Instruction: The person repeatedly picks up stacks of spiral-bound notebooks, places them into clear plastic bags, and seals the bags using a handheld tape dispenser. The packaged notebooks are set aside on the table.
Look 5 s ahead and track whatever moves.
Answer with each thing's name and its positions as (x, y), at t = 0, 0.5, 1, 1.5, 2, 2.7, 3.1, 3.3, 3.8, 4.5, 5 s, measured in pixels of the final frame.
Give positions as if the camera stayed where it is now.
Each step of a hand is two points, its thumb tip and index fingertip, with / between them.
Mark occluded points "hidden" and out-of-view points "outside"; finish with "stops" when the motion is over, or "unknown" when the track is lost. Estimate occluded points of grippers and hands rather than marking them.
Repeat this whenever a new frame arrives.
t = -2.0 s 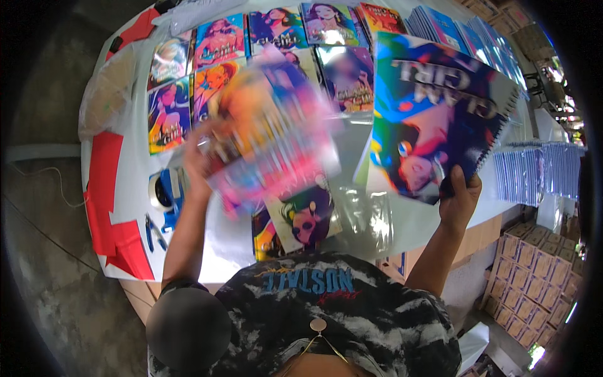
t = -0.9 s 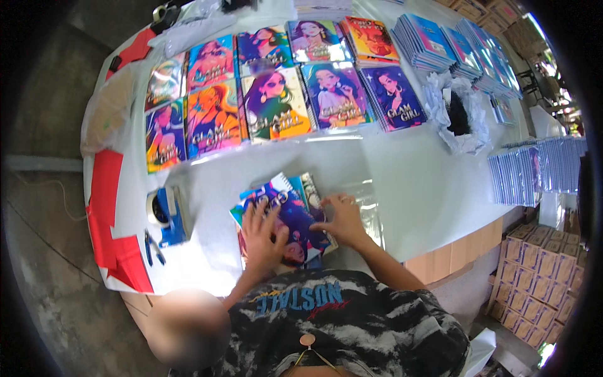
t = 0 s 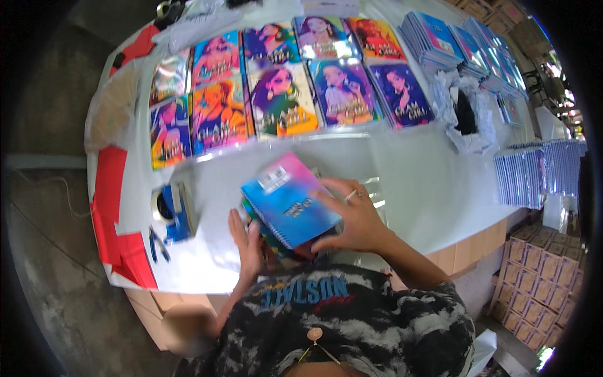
stack of spiral notebooks: (287, 219) (284, 221) (288, 241) (288, 234) (284, 208) stops
clear plastic wrapping sheet: (325, 184) (325, 184) (325, 184) (325, 184) (325, 184) (286, 221) (288, 222) (291, 232) (284, 233) (284, 237) (286, 232)
red-orange notebook with blue-pink back: (290, 200) (273, 238) hidden hidden hidden hidden hidden hidden hidden hidden hidden
left hand: (263, 226)/(240, 209) (262, 230)/(252, 207) (275, 282)/(243, 224) (269, 265)/(252, 229) (280, 252)/(265, 228) (220, 218)/(209, 216) (222, 214)/(208, 208) (227, 235)/(228, 230) (287, 226)/(283, 226) (263, 232)/(253, 199) (222, 247)/(215, 239)
right hand: (320, 219)/(327, 181) (298, 233)/(307, 210) (298, 276)/(321, 219) (302, 270)/(319, 210) (299, 245)/(314, 212) (365, 198)/(372, 192) (364, 194)/(372, 188) (364, 199)/(368, 203) (298, 222)/(295, 226) (278, 225)/(285, 225) (285, 230)/(289, 226)

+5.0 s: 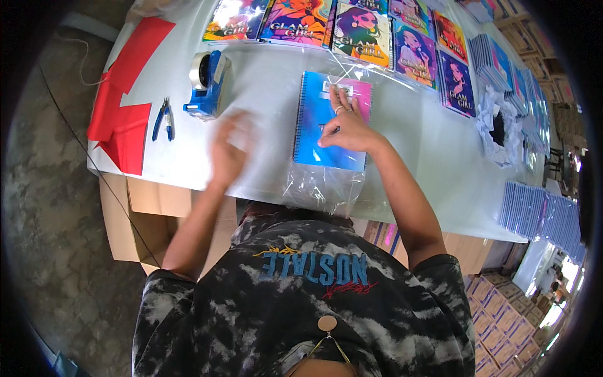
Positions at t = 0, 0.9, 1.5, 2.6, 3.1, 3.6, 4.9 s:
stack of spiral notebooks: (333, 121) (333, 121) (328, 122) (344, 111) (342, 111) (337, 103) (337, 102)
clear plastic wrapping sheet: (330, 139) (330, 135) (346, 120) (369, 142) (366, 131) (358, 111) (355, 120)
left hand: (249, 135)/(247, 122) (243, 83)/(248, 88) (302, 95)/(290, 90) (292, 79)/(305, 79) (285, 82)/(296, 69) (314, 120)/(314, 97) (217, 95)/(213, 80)
right hand: (324, 142)/(327, 142) (328, 138)/(334, 82) (362, 68)/(370, 61) (373, 107)/(378, 101) (385, 112)/(411, 95) (375, 99)/(389, 87) (343, 119)/(339, 123)

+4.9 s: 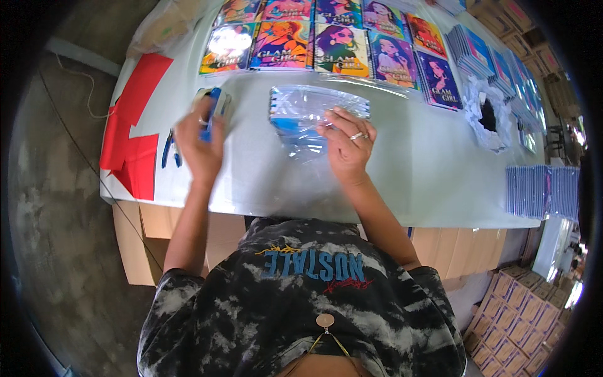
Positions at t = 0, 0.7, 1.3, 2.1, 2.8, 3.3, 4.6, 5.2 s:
clear plastic wrapping sheet: (316, 121) (317, 124) (314, 121) (317, 115) (329, 116) (330, 117) (311, 104) (311, 118)
left hand: (216, 122)/(211, 108) (179, 148)/(181, 152) (307, 132)/(305, 154) (299, 104)/(284, 103) (316, 124)/(300, 62) (295, 97)/(288, 86) (289, 67)/(300, 57) (304, 166)/(312, 170)
right hand: (325, 129)/(322, 133) (332, 124)/(327, 130) (321, 133)/(313, 113) (336, 105)/(344, 91) (396, 59)/(393, 46) (402, 93)/(408, 91) (317, 139)/(310, 119) (328, 125)/(322, 123)

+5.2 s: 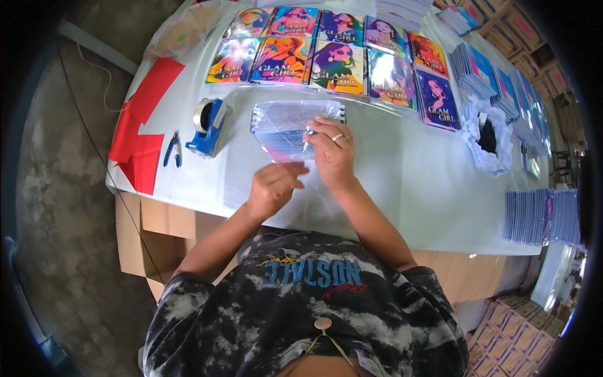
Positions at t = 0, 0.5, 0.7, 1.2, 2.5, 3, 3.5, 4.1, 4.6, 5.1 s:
stack of spiral notebooks: (297, 127) (305, 128) (304, 126) (303, 127) (557, 226) (552, 216) (552, 216) (552, 216) hidden hidden
clear plastic wrapping sheet: (297, 130) (303, 130) (303, 128) (302, 129) (559, 226) (554, 219) (554, 219) hidden hidden hidden
dark purple Glam Girl notebook: (437, 100) (437, 100) (437, 100) (437, 100) (437, 100) (437, 100) (475, 178) (450, 192) (338, 146) (338, 146)
lilac Glam Girl notebook: (390, 78) (390, 78) (390, 78) (390, 78) (390, 78) (390, 78) (390, 78) (389, 64) (303, 158) (302, 168)
left hand: (289, 175)/(295, 180) (194, 134)/(202, 138) (190, 162)/(198, 158) (306, 141)/(305, 163) (548, 208)/(564, 209) (481, 159)/(494, 139) (466, 155)/(462, 148) (387, 54)/(374, 44) (272, 124)/(264, 118) (210, 88)/(194, 86)
right hand: (314, 138)/(307, 135) (319, 136)/(316, 141) (321, 134)/(319, 139) (320, 141)/(317, 130) (548, 255)/(563, 252) (490, 250)/(501, 249) (477, 190)/(467, 179) (457, 214)/(456, 205) (348, 148)/(360, 137) (314, 72)/(342, 58)

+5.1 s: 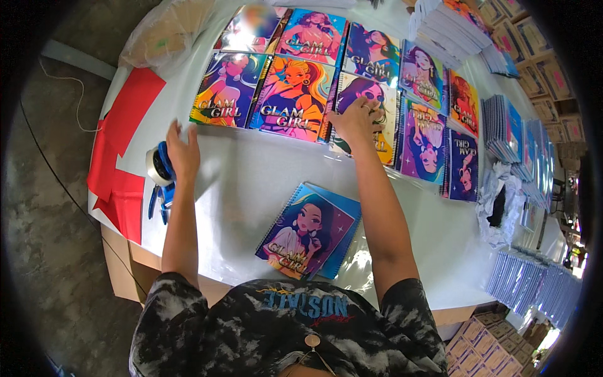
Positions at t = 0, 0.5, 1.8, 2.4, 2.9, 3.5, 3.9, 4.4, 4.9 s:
cream-yellow Glam Girl notebook: (364, 118) (339, 192) (331, 227) (331, 227) (331, 227) hidden hidden hidden hidden
purple rainbow Glam Girl notebook: (227, 90) (200, 76) (263, 209) stops
orange Glam Girl notebook: (293, 98) (293, 98) (308, 91) (258, 244) (250, 245) (309, 213) stops
golden-haired Glam Girl notebook: (250, 29) (250, 29) (250, 29) (250, 29) (250, 29) (250, 29) (255, 26) (306, 11) (330, 29)
dark blue Glam Girl notebook: (371, 53) (371, 53) (371, 53) (371, 53) (371, 53) (371, 53) (375, 47) (373, 31) (489, 147)
left hand: (197, 125)/(177, 119) (184, 108)/(178, 100) (288, 82)/(266, 71) (242, 182)/(237, 153) (244, 237)/(224, 209) (236, 216)/(241, 214) (244, 34)/(225, 24) (292, 16)/(274, 23) (309, 30)/(296, 27)
right hand: (332, 112)/(368, 96) (365, 208)/(360, 195) (367, 228)/(361, 216) (410, 165)/(409, 150) (290, 233)/(292, 223) (337, 268)/(323, 267) (361, 65)/(368, 59) (367, 43)/(374, 36) (497, 171)/(502, 160)

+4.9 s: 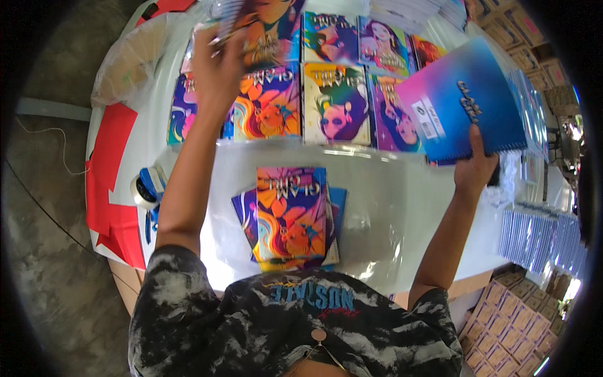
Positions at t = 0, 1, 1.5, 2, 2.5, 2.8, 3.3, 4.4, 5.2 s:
golden-haired Glam Girl notebook: (259, 28) (287, 228) (307, 219) (307, 219) hidden hidden hidden hidden hidden
dark blue Glam Girl notebook: (462, 102) (326, 188) (326, 188) (326, 188) hidden hidden hidden hidden hidden
green and purple Glam Girl notebook: (384, 45) (381, 44) (315, 90) (309, 238) (329, 286) (312, 251) hidden hidden hidden
red-orange notebook with blue-pink back: (429, 50) (429, 50) (429, 50) (434, 65) (314, 227) (276, 228) (290, 308) (314, 274) (307, 222)
stack of spiral notebooks: hidden hidden hidden hidden hidden (293, 232) (293, 275) (315, 250) (307, 215)
left hand: (239, 36)/(228, 37) (254, 244)/(237, 239) (209, 241)/(186, 228) (302, 243)/(292, 214) (276, 233)/(252, 218) (272, 240)/(237, 213) (270, 300)/(228, 230) (295, 258)/(291, 237) (281, 220)/(261, 228)
right hand: (474, 125)/(479, 112) (360, 53)/(372, 50) (359, 111)/(343, 104) (429, 80)/(427, 70) (380, 235)/(407, 208) (327, 221)/(334, 206) (326, 304)/(353, 256) (317, 268)/(338, 239) (340, 222)/(352, 231)

